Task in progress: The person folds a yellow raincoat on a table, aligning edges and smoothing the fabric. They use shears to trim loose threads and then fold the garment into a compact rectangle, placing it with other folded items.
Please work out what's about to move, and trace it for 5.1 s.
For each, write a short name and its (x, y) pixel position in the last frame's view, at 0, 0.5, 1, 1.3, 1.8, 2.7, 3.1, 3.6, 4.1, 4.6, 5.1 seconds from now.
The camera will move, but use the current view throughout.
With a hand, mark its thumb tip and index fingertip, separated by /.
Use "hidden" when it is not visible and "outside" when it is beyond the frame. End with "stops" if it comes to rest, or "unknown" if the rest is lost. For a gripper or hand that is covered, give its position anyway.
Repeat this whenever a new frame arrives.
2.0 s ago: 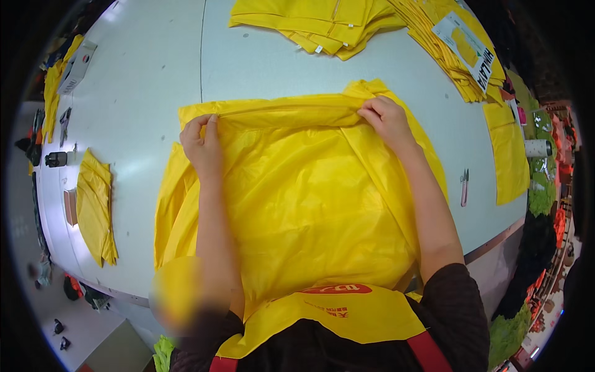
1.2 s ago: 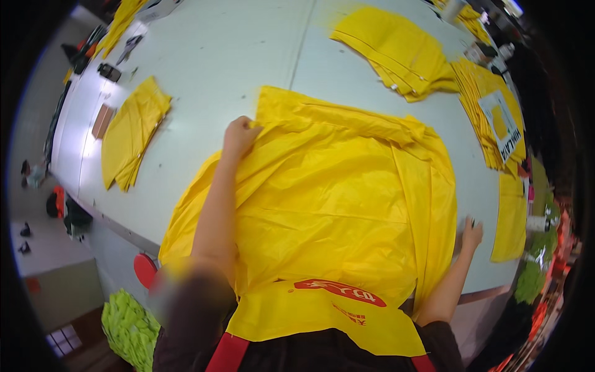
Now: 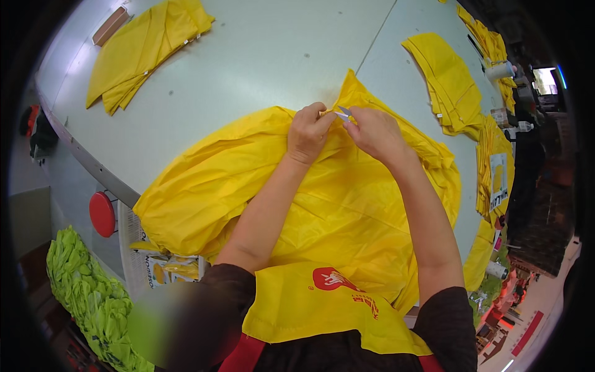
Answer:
yellow raincoat: (325, 195) (324, 195) (327, 194) (328, 194) (332, 195) (334, 201) (331, 195) (334, 192) (327, 190) (350, 197) (347, 185)
pink-handled thread snips: (348, 116) (352, 84) (369, 83) (348, 101) (361, 96) (349, 131) (371, 107) (375, 114) (356, 118) (366, 123) (469, 185)
left hand: (326, 120)/(333, 115) (329, 122)/(332, 121) (326, 120)/(323, 117) (328, 119)/(323, 117) (329, 114)/(326, 109) (324, 121)/(325, 121) (314, 105)/(313, 102) (326, 119)/(325, 114) (321, 117)/(324, 114) (309, 111)/(314, 108) (406, 106)/(413, 93)
right hand: (350, 124)/(355, 120) (345, 96)/(364, 97) (359, 91)/(366, 90) (334, 108)/(345, 107) (337, 104)/(342, 101) (339, 139)/(351, 138) (344, 110)/(350, 117) (345, 119)/(345, 123) (337, 126)/(346, 124) (347, 128)/(353, 128) (449, 175)/(451, 180)

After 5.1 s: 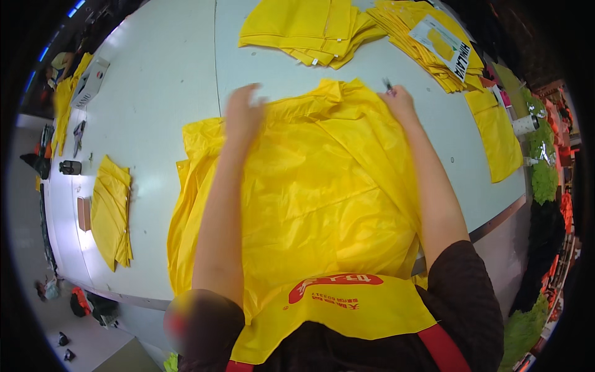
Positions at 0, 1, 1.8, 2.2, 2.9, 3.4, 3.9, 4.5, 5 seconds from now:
yellow raincoat: (302, 191) (334, 216) (302, 212) (331, 262) (303, 218) (273, 197) (277, 202) (235, 222) (237, 193)
pink-handled thread snips: (390, 89) (441, 157) hidden hidden hidden (434, 208) (407, 206) (312, 199) (268, 181)
left hand: (263, 100)/(256, 86) (284, 145)/(282, 151) (219, 256)/(193, 241) (227, 323)/(216, 303) (83, 143)/(63, 127) (172, 275)/(164, 277) (193, 296)/(191, 297) (257, 238)/(237, 201) (189, 186)/(183, 176)
right hand: (379, 94)/(389, 96) (424, 151)/(433, 150) (397, 209)/(420, 183) (450, 254)/(447, 228) unknown

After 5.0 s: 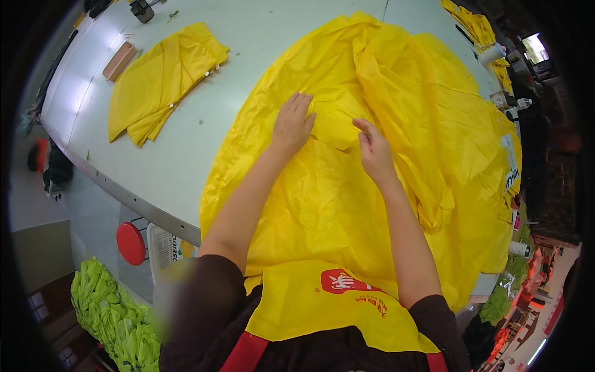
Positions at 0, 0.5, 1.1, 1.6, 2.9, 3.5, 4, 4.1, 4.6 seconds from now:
yellow raincoat: (358, 158) (360, 159) (354, 152) (377, 163) (370, 153) (372, 158) (371, 158) (371, 159) (405, 184)
pink-handled thread snips: (403, 172) (363, 147) (373, 112) (349, 173) (374, 109) (373, 110) (374, 110) (374, 110) (438, 209)
left hand: (311, 116)/(312, 103) (274, 105)/(277, 96) (288, 107)/(283, 101) (277, 103)/(274, 102) (354, 136)/(352, 131) (359, 140)/(357, 136) (354, 136)/(349, 135) (355, 133)/(349, 132) (330, 146)/(329, 144)
right hand: (362, 137)/(356, 127) (367, 145)/(364, 136) (364, 112)/(365, 116) (352, 172)/(349, 167) (362, 113)/(367, 115) (361, 115)/(366, 115) (362, 115)/(366, 116) (361, 115)/(365, 116) (430, 201)/(430, 201)

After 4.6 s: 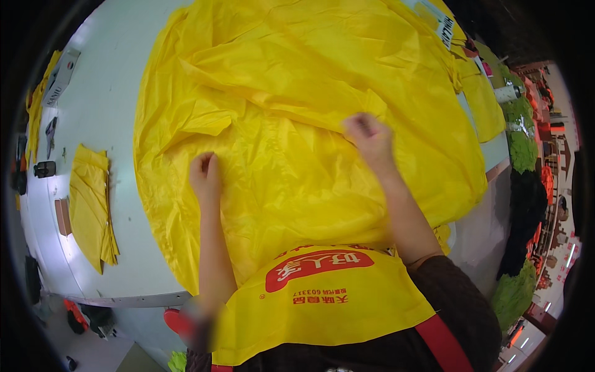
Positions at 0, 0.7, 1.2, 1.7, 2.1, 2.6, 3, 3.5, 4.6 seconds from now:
yellow raincoat: (307, 130) (317, 181) (292, 210) (293, 213) (293, 236) (294, 244) (298, 250) (303, 260) (303, 249)
pink-handled thread snips: (363, 126) (319, 279) (316, 208) (323, 217) (348, 238) (332, 270) (339, 267) (349, 266) (347, 251)
left hand: (216, 156)/(215, 154) (251, 204)/(276, 191) (276, 266)/(271, 255) (300, 277)/(300, 255) (310, 290)/(313, 259) (308, 281)/(312, 263) (315, 285)/(319, 276) (315, 295)/(318, 280) (313, 287)/(316, 275)
right hand: (344, 126)/(347, 126) (319, 272)/(310, 272) (307, 222)/(307, 221) (313, 230)/(321, 228) (326, 251)/(321, 238) (322, 271)/(319, 272) (328, 276)/(331, 271) (352, 276)/(342, 264) (344, 264)/(336, 249)

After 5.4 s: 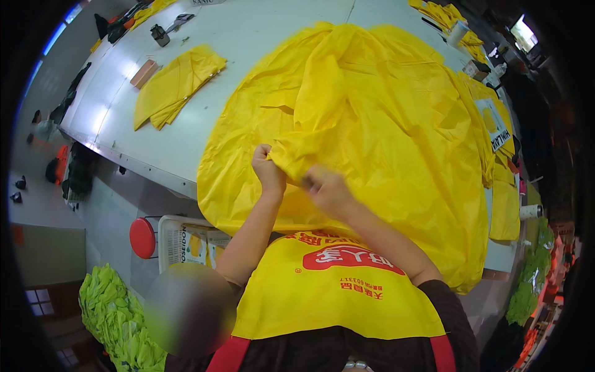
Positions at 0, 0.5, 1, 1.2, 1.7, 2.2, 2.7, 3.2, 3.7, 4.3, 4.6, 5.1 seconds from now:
yellow raincoat: (349, 139) (368, 146) (391, 164) (387, 162) (364, 159) (366, 158) (367, 146) (338, 143) (332, 143) (338, 147) stops
pink-handled thread snips: (308, 181) (317, 201) (466, 258) (442, 258) (413, 254) (477, 206) (368, 241) (397, 198) (413, 201) (390, 212) (403, 213) (391, 242)
left hand: (284, 150)/(278, 154) (202, 148)/(203, 153) (350, 203)/(359, 181) (376, 207)/(382, 200) (248, 176)/(246, 173) (295, 194)/(299, 181) (351, 156)/(360, 151) (347, 177)/(355, 170) (353, 181)/(361, 181) (350, 187)/(362, 192) (356, 193)/(368, 197) (361, 199)/(366, 205)
right hand: (318, 179)/(318, 174) (319, 204)/(321, 193) (463, 252)/(465, 251) (442, 256)/(443, 253) (415, 254)/(419, 246) (475, 205)/(477, 211) (373, 226)/(372, 222) (382, 198)/(380, 192) (403, 198)/(393, 197) (367, 217)/(372, 198) (382, 211)/(384, 199) (388, 227)/(392, 227)

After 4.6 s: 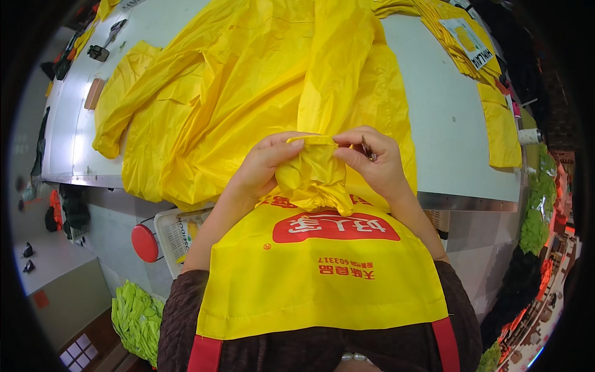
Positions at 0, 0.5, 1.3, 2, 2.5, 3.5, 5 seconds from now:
yellow raincoat: (270, 98) (268, 98) (275, 100) (272, 96) (277, 92) (266, 99) (270, 110)
pink-handled thread snips: (367, 150) (356, 191) (358, 158) (384, 128) (366, 126) (375, 112) (351, 165)
left hand: (298, 140)/(319, 141) (307, 145)/(319, 150) (306, 151)/(323, 151) (301, 146)/(315, 146) (314, 181)/(312, 150) (295, 163)/(294, 158) (319, 165)/(323, 140)
right hand: (340, 153)/(338, 138) (350, 172)/(352, 172) (360, 172)/(360, 148) (361, 150)/(361, 128) (341, 125)/(349, 122) (352, 120)/(351, 117) (359, 174)/(374, 164)

